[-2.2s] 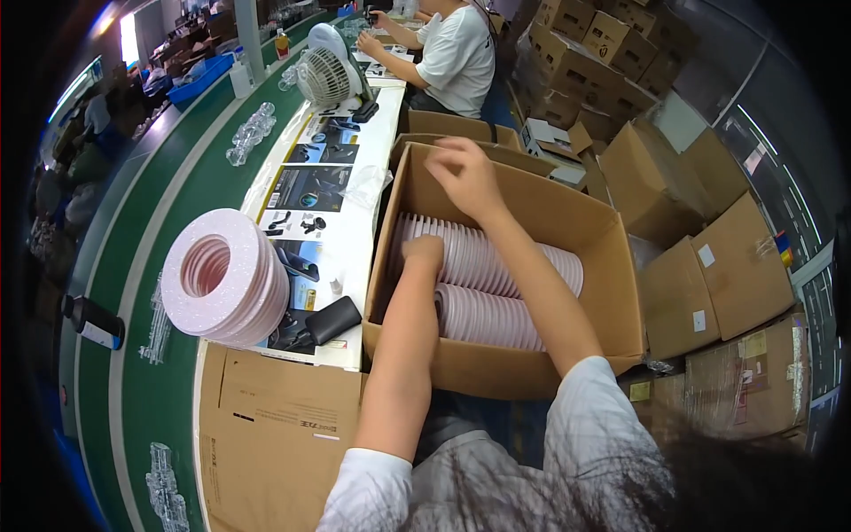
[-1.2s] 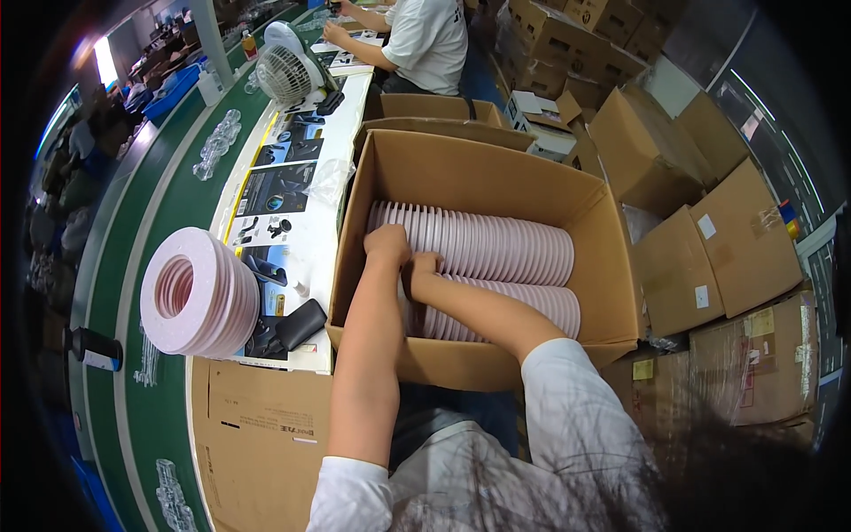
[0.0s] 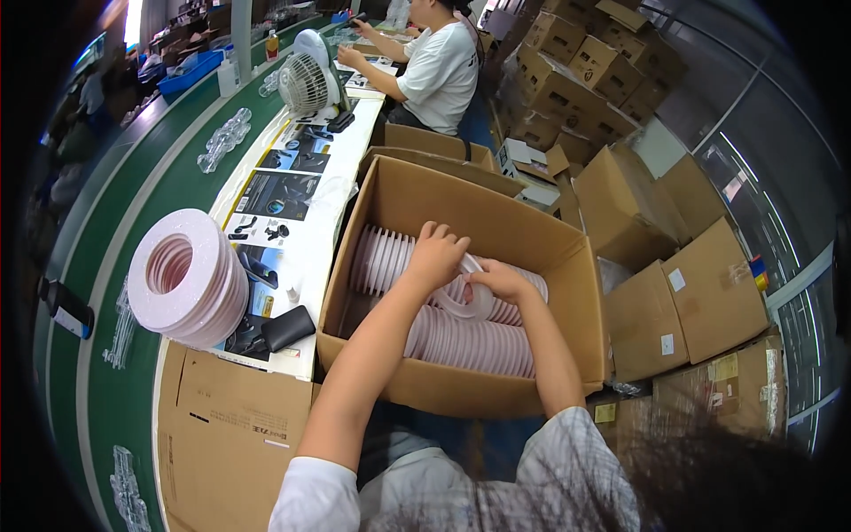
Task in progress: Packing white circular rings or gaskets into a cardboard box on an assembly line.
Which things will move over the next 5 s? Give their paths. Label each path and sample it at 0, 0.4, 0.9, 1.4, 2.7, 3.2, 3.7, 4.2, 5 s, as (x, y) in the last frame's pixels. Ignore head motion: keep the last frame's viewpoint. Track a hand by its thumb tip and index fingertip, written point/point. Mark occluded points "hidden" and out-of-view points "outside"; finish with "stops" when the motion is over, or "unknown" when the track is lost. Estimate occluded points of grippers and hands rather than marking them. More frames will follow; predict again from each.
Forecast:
white plastic ring: (465, 289) (456, 258) (445, 268) (456, 265) (524, 216) (526, 221) (506, 242) (522, 269) (526, 301)
white plastic ring: (457, 293) (450, 267) (437, 276) (428, 266) (419, 253) (421, 250) (425, 257) (430, 256) (431, 264)
left hand: (459, 267)/(461, 245) (454, 233)/(455, 251) (454, 246)/(443, 254) (434, 235)/(427, 244) (426, 232)/(417, 234) (429, 231)/(418, 233) (430, 231)/(418, 232) (434, 233)/(421, 233) (439, 238)/(432, 244)
right hand: (466, 276)/(462, 279) (455, 268)/(453, 269) (444, 278)/(443, 277) (483, 249)/(464, 261) (546, 231)/(542, 210) (538, 232)/(539, 217) (501, 254)/(503, 253) (521, 295)/(520, 284) (528, 328)/(526, 320)

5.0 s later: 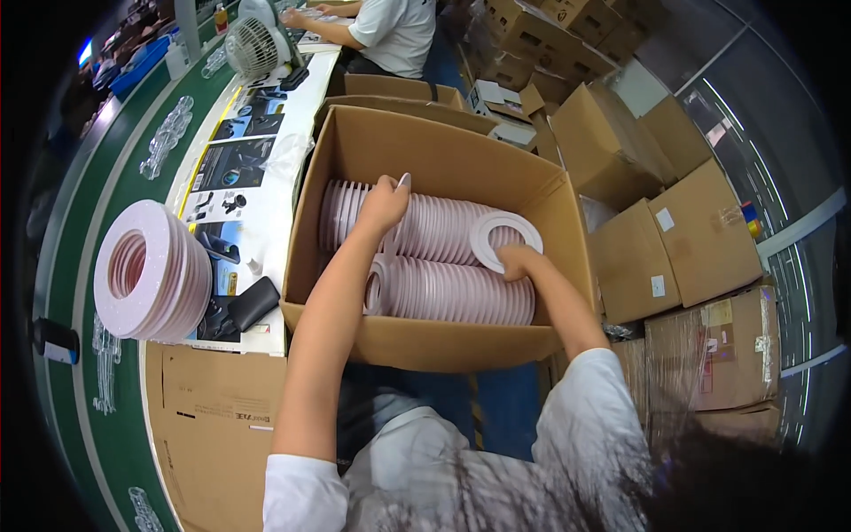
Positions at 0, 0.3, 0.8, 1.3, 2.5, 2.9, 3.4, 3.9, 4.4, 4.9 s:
white plastic ring: (505, 242) (501, 235) (504, 212) (510, 182) (126, 253) stops
white plastic ring: (398, 213) (396, 211) (392, 204) (400, 190) hidden (415, 204) (453, 189) (514, 191) (529, 199) (503, 211)
left hand: (404, 184)/(397, 192) (397, 181)/(393, 186) (396, 180)/(387, 182) (396, 183)/(389, 182) (374, 175)/(373, 168) (393, 169)/(402, 179) (374, 153)/(390, 158) (397, 168)/(393, 181) (397, 205)/(386, 166) (394, 214)/(380, 178)
right hand: (510, 270)/(506, 262) (499, 245)/(500, 235) (504, 232)/(506, 223) (507, 213)/(512, 209) (274, 137)/(279, 133) (452, 205)/(474, 179) (475, 183)/(470, 188) (504, 228)/(505, 221) (512, 230)/(513, 220) (506, 236)/(504, 225)

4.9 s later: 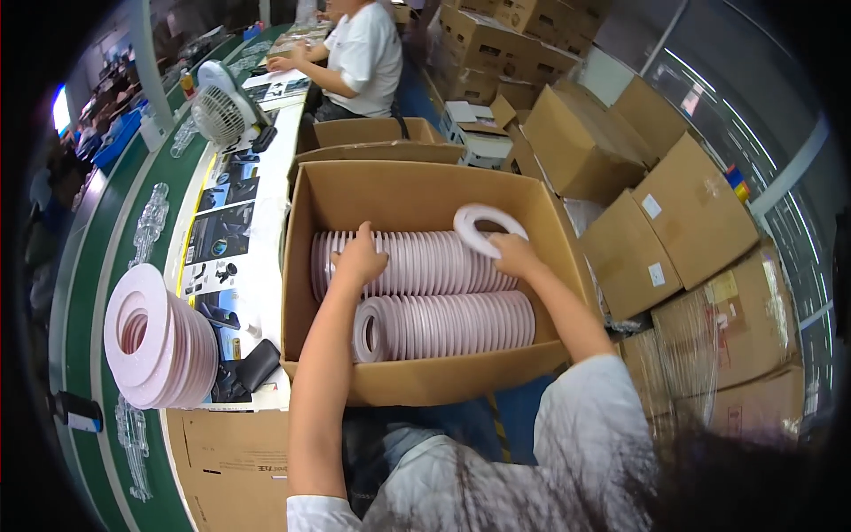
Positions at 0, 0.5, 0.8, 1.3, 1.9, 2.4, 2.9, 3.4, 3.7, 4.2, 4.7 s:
white plastic ring: (491, 231) (473, 238) (367, 148) (142, 308) (143, 318) (142, 331) (136, 335) stops
white plastic ring: hidden hidden hidden hidden hidden hidden hidden (377, 327) (375, 325) (376, 324) (410, 312)
left hand: (383, 255)/(364, 221) (382, 263)/(379, 259) (389, 265)/(387, 259) (367, 285)/(364, 282) (352, 277)/(351, 277) (378, 285)/(377, 288) (389, 281)/(381, 279) (352, 283)/(352, 271) (349, 275)/(348, 269) (348, 272)/(346, 265) (358, 263)/(355, 258)
right hand: (498, 256)/(494, 245) (487, 254)/(486, 248) (391, 130)/(376, 137) (137, 262)/(147, 262) (164, 397)/(132, 338) (166, 381)/(138, 349) (163, 348)/(133, 271) (407, 310)/(396, 296) (383, 331)/(381, 327) (377, 343)/(378, 328) (456, 313)/(434, 299)

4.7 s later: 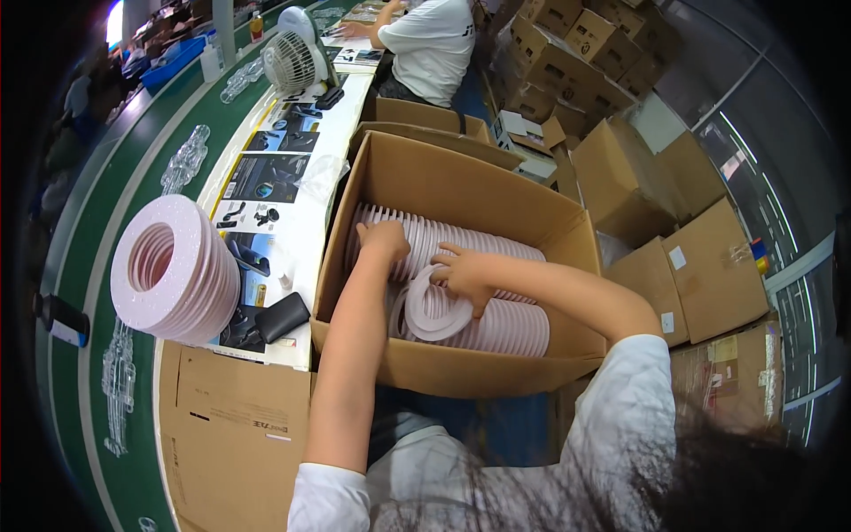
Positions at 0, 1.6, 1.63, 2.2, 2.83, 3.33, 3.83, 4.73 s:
white plastic ring: (437, 303) (458, 247) (459, 245) (514, 207) (508, 208) (497, 247) (510, 260) (546, 234)
white plastic ring: (440, 310) (442, 247) (440, 245) (420, 232) (428, 233) (428, 233) (416, 235) (424, 235)
left hand: (396, 245)/(392, 239) (466, 247)/(442, 253) (465, 242)/(442, 250) (442, 220)/(422, 235) (451, 223)/(429, 234) (451, 223)/(428, 234) (446, 228)/(425, 240) (444, 224)/(420, 236)
right hand: (481, 315)/(462, 297) (480, 229)/(467, 236) (485, 230)/(469, 236) (546, 225)/(523, 207) (520, 222)/(529, 201) (495, 239)/(498, 241) (526, 274)/(522, 268) (530, 267)/(529, 260)

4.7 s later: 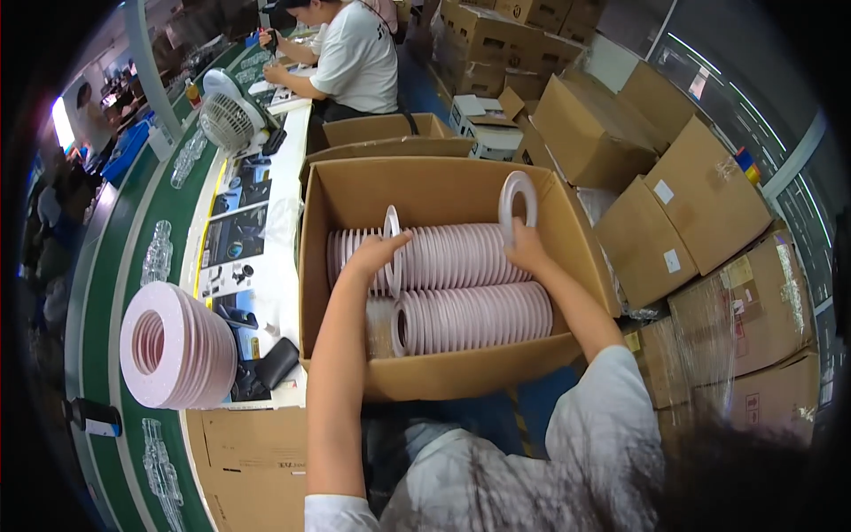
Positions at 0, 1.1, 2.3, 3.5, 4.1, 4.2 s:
white plastic ring: (517, 210) (511, 257) (144, 344) stops
white plastic ring: (392, 250) (400, 249) (401, 245) (432, 232) (520, 216) (511, 254)
left hand: (407, 234)/(391, 251) (418, 239)/(404, 254) (417, 238)/(399, 255) (371, 211)/(385, 221) (371, 250)/(358, 247) (381, 255)/(365, 252)
right hand: (512, 248)/(509, 241) (515, 267)/(507, 260) (166, 276)/(174, 253) (462, 219)/(453, 220) (511, 257)/(508, 248) (516, 266)/(509, 255)

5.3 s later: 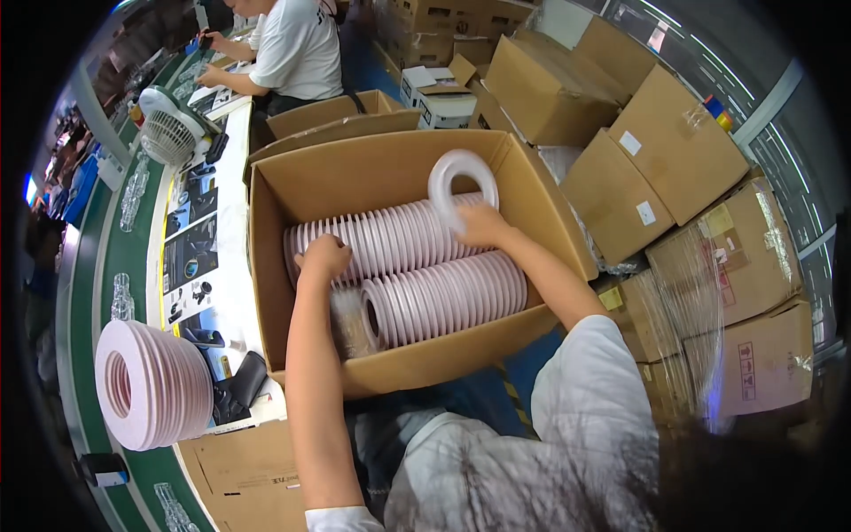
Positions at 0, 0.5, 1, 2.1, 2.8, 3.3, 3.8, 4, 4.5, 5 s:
white plastic ring: (463, 190) (457, 203) (449, 203) (123, 359) (120, 397) stops
white plastic ring: hidden hidden hidden hidden hidden (366, 315) (369, 320) (372, 322) (374, 311) (378, 270)
left hand: (342, 254)/(339, 255) (341, 272)/(336, 264) (344, 278)/(334, 265) (291, 278)/(280, 266) (253, 291)/(246, 281) (323, 296)/(318, 289) (328, 290)/(326, 281) (324, 294)/(321, 286) (329, 294)/(322, 288) (347, 285)/(333, 265)
right hand: (463, 233)/(465, 221) (462, 249)/(463, 238) (459, 234)/(457, 225) (113, 317)/(130, 292) (178, 396)/(134, 390) (180, 352)/(139, 341) (376, 293)/(375, 271) (366, 293)/(370, 281) (371, 295)/(372, 283) (381, 263)/(382, 248)

